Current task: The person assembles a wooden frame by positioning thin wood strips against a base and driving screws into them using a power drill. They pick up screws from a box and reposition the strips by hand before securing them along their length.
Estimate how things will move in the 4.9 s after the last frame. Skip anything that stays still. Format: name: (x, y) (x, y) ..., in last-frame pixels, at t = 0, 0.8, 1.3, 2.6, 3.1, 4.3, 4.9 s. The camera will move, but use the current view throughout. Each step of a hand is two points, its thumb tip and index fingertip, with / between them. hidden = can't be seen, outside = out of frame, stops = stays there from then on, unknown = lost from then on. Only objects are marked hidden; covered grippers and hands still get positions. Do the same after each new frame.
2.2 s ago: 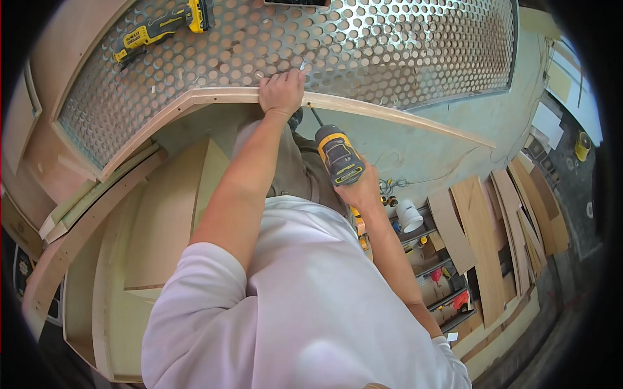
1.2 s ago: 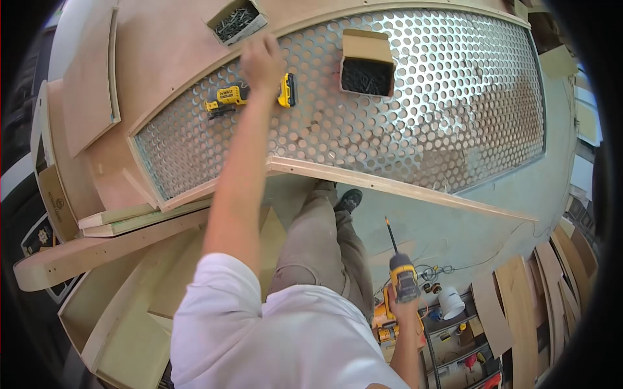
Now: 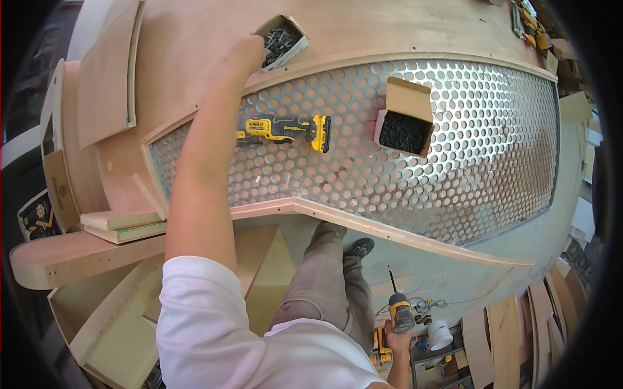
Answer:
yellow and black cordless drill: (400, 315) (398, 317) (423, 317) (458, 313) (465, 309) (469, 319) (471, 316)
long thin wood strip: (407, 239) (407, 239) (407, 239) (407, 239) (407, 239) (468, 250) (466, 249)
left hand: (261, 48)/(260, 45) (250, 32)/(251, 25) (358, 162)/(357, 150) (444, 260)/(448, 260) (444, 258)/(448, 257) (434, 252)/(439, 246) (434, 254)/(440, 249)
right hand: (387, 323)/(394, 317) (389, 327)/(397, 316) (412, 323)/(420, 312) (446, 318)/(450, 312) (455, 316)/(459, 308) (463, 314)/(469, 308) (463, 313)/(469, 304)

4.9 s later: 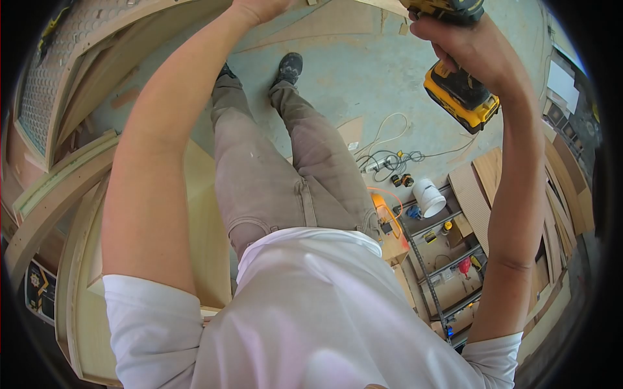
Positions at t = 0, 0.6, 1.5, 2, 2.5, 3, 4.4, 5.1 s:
yellow and black cordless drill: (456, 49) (446, 20) (428, 18) (413, 18) (416, 16) (418, 10) outside outside
long thin wood strip: (389, 5) outside outside outside outside outside outside outside
right hand: (421, 30)/(428, 22) (417, 33)/(427, 38) (421, 48)/(418, 26) (416, 47)/(412, 12) (430, 54)/(420, 13) (435, 45)/(432, 12) (456, 31)/(441, 1) (451, 22)/outside

